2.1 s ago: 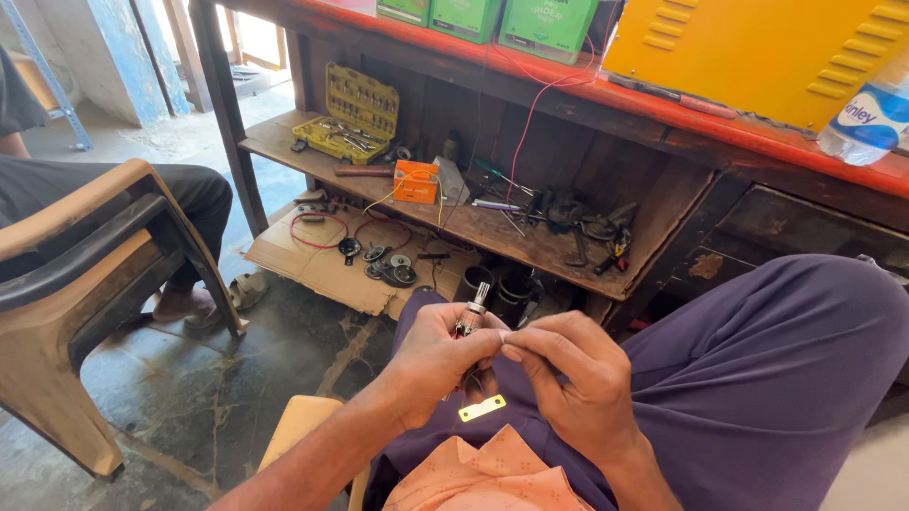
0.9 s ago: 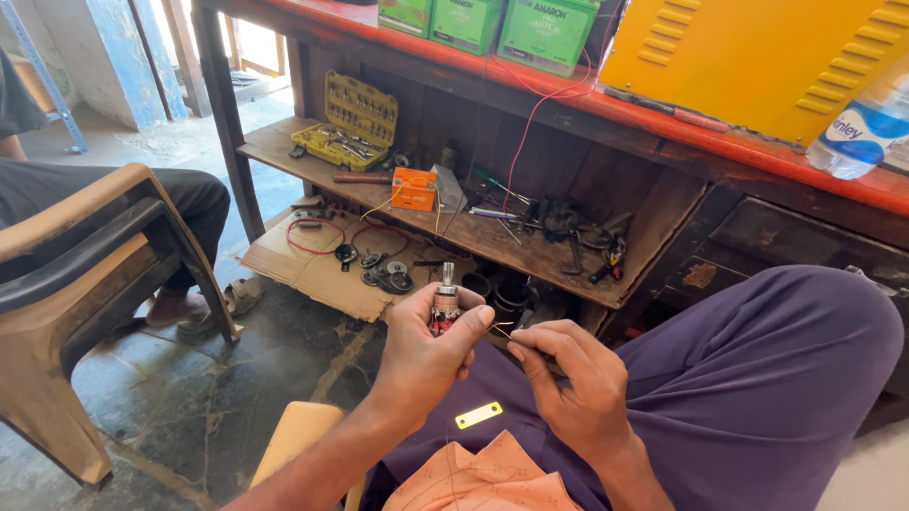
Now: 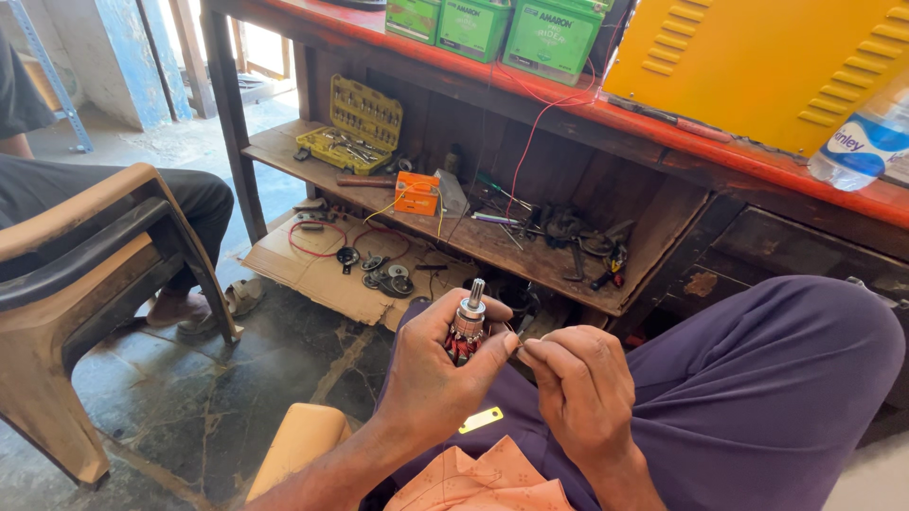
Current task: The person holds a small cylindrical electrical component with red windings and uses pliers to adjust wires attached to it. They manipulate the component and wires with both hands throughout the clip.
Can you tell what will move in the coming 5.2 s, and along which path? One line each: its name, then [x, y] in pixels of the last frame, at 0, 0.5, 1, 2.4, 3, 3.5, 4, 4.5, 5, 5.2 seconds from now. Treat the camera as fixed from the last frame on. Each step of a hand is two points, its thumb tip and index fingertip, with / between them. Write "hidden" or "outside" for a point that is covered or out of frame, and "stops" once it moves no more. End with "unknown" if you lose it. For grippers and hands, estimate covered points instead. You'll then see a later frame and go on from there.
small motor armature with red windings: [466, 326] [466, 323] [475, 345] [462, 335] [454, 324] [449, 319] [452, 318] [465, 333] [457, 324] [465, 332]
left hand: [512, 337]/[503, 318] [516, 341]/[511, 332] [516, 345]/[517, 328] [502, 338]/[505, 328] [500, 331]/[499, 327] [497, 326]/[493, 321] [502, 331]/[498, 323] [507, 342]/[506, 340] [503, 336]/[500, 332] [509, 343]/[505, 342]
right hand: [521, 347]/[538, 343] [520, 347]/[540, 345] [526, 349]/[524, 353] [512, 351]/[527, 341] [524, 350]/[537, 325] [544, 344]/[528, 361] [511, 348]/[528, 341] [545, 333]/[520, 352] [520, 348]/[534, 345] [521, 350]/[529, 346]

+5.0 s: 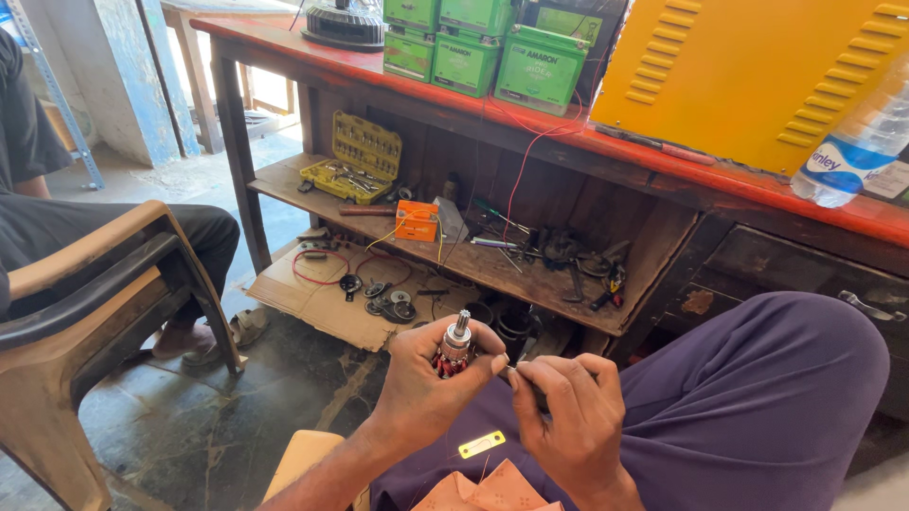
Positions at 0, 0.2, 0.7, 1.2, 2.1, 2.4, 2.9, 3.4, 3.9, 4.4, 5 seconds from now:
small motor armature with red windings: [453, 349] [461, 356] [455, 345] [443, 337] [471, 384] [491, 382] [501, 377] [496, 377] [488, 380] [478, 369] [476, 375]
left hand: [498, 359]/[494, 355] [504, 366]/[500, 365] [496, 356]/[495, 350] [478, 334]/[483, 325] [490, 342]/[498, 367] [497, 392]/[525, 362] [514, 417]/[512, 347] [503, 394]/[519, 352] [488, 369]/[517, 349] [477, 362]/[505, 336] [459, 360]/[497, 334]
right hand: [515, 370]/[527, 367] [518, 372]/[526, 368] [510, 371]/[521, 367] [488, 394]/[491, 341] [491, 390]/[505, 377] [504, 369]/[519, 361] [532, 368]/[542, 362] [518, 384]/[521, 347] [513, 377]/[516, 364] [507, 376]/[507, 367] [500, 382]/[502, 368]

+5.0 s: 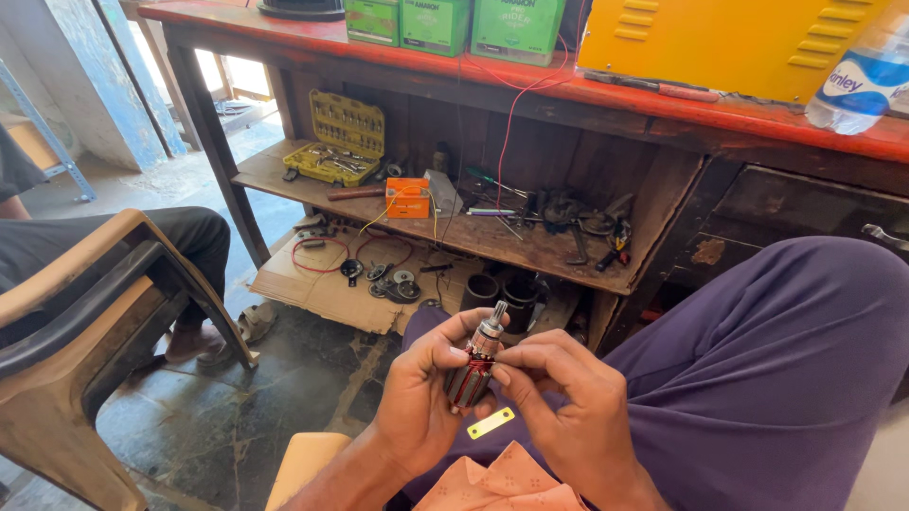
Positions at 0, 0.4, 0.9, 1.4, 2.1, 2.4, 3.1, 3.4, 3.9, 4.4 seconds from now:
small motor armature with red windings: [476, 365] [482, 355] [490, 358] [484, 348] [478, 360] [487, 355] [492, 364] [493, 363] [493, 360] [503, 363]
left hand: [456, 351]/[495, 319] [479, 367]/[504, 330] [486, 372]/[507, 334] [486, 356]/[498, 321] [473, 352]/[494, 320] [482, 365]/[500, 326] [489, 376]/[508, 331] [492, 378]/[508, 332] [486, 374]/[507, 330] [496, 389]/[509, 340]
right hand: [501, 372]/[503, 356] [507, 363]/[518, 352] [514, 367]/[522, 359] [509, 377]/[504, 349] [558, 354]/[548, 326] [510, 391]/[521, 351] [518, 386]/[522, 364] [512, 380]/[520, 368] [525, 380]/[520, 372] [538, 376]/[526, 374]

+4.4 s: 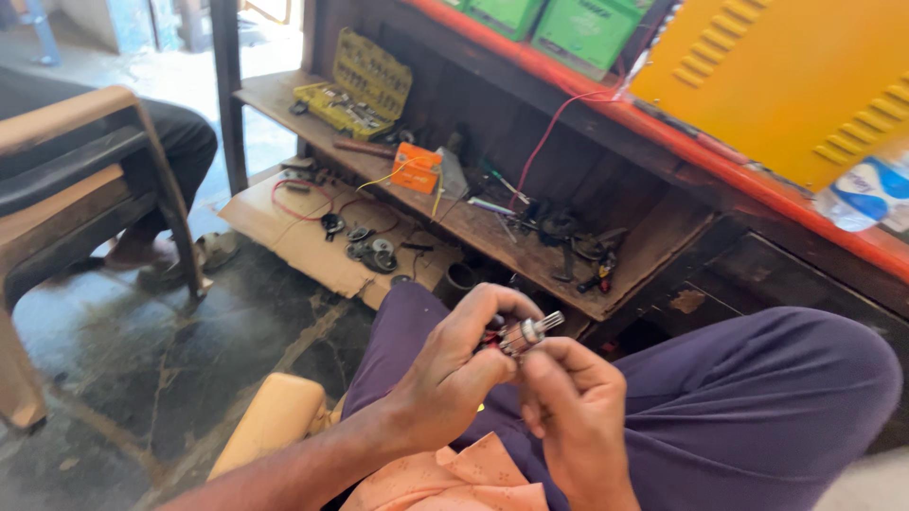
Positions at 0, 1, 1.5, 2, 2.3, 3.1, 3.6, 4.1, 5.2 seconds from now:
small motor armature with red windings: [513, 338] [477, 306] [453, 275] [428, 268] [418, 264] [393, 264] [404, 265] [402, 264] [404, 278]
metal pliers with a red handle: [689, 127] [689, 127] [662, 133] [691, 141] [787, 173] [469, 335] [483, 334] [479, 338] [463, 350]
left hand: [500, 362]/[524, 316] [475, 308]/[489, 293] [450, 275]/[460, 263] [431, 253]/[455, 241] [422, 259]/[441, 238] [387, 290]/[409, 233] [397, 297]/[418, 242] [388, 295]/[417, 236] [387, 307]/[421, 267]
right hand: [535, 359]/[521, 354] [597, 272]/[606, 265] [646, 192]/[694, 136] [690, 149]/[674, 179] [813, 251]/[758, 286] [472, 397]/[496, 359] [521, 402]/[516, 356] [515, 404]/[507, 358] [491, 426]/[501, 386]

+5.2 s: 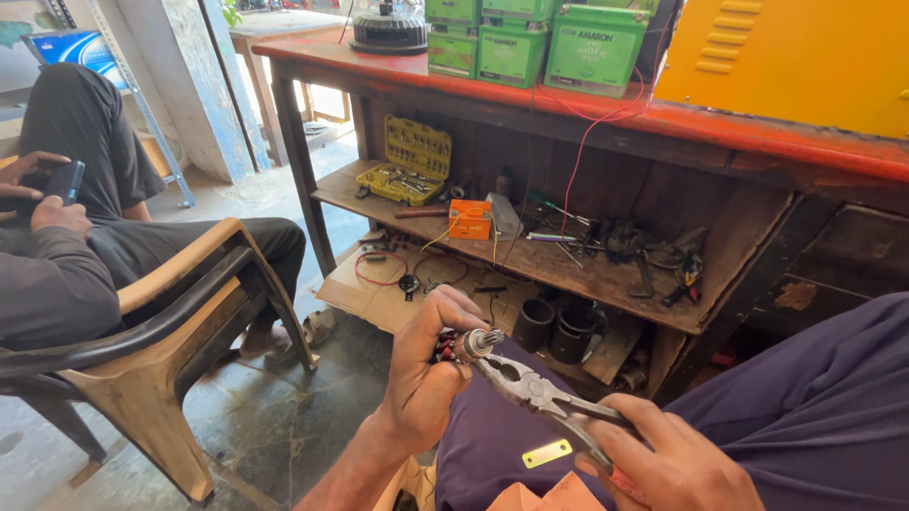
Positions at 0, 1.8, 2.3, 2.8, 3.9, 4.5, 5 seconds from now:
small motor armature with red windings: [463, 345] [425, 343] [434, 351] [431, 347] [446, 345] [438, 340] [457, 347]
metal pliers with a red handle: [543, 396] hidden [489, 432] [477, 432] [565, 393] [523, 429] [518, 426]
left hand: [454, 372]/[475, 333] [424, 367]/[441, 328] [435, 366]/[453, 338] [421, 363]/[448, 331] [431, 365]/[456, 315] [429, 366]/[445, 311] [451, 379]/[465, 331]

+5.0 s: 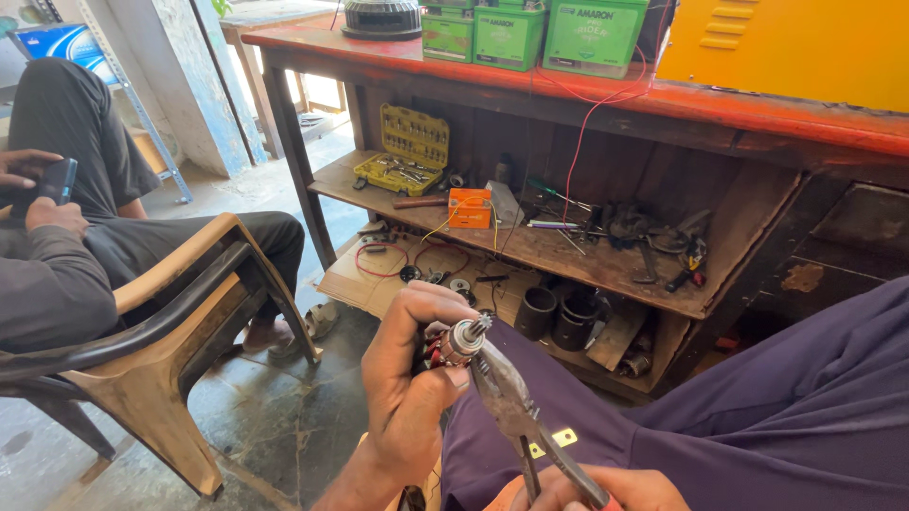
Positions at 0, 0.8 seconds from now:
right hand: [574, 501]/outside [618, 504]/outside

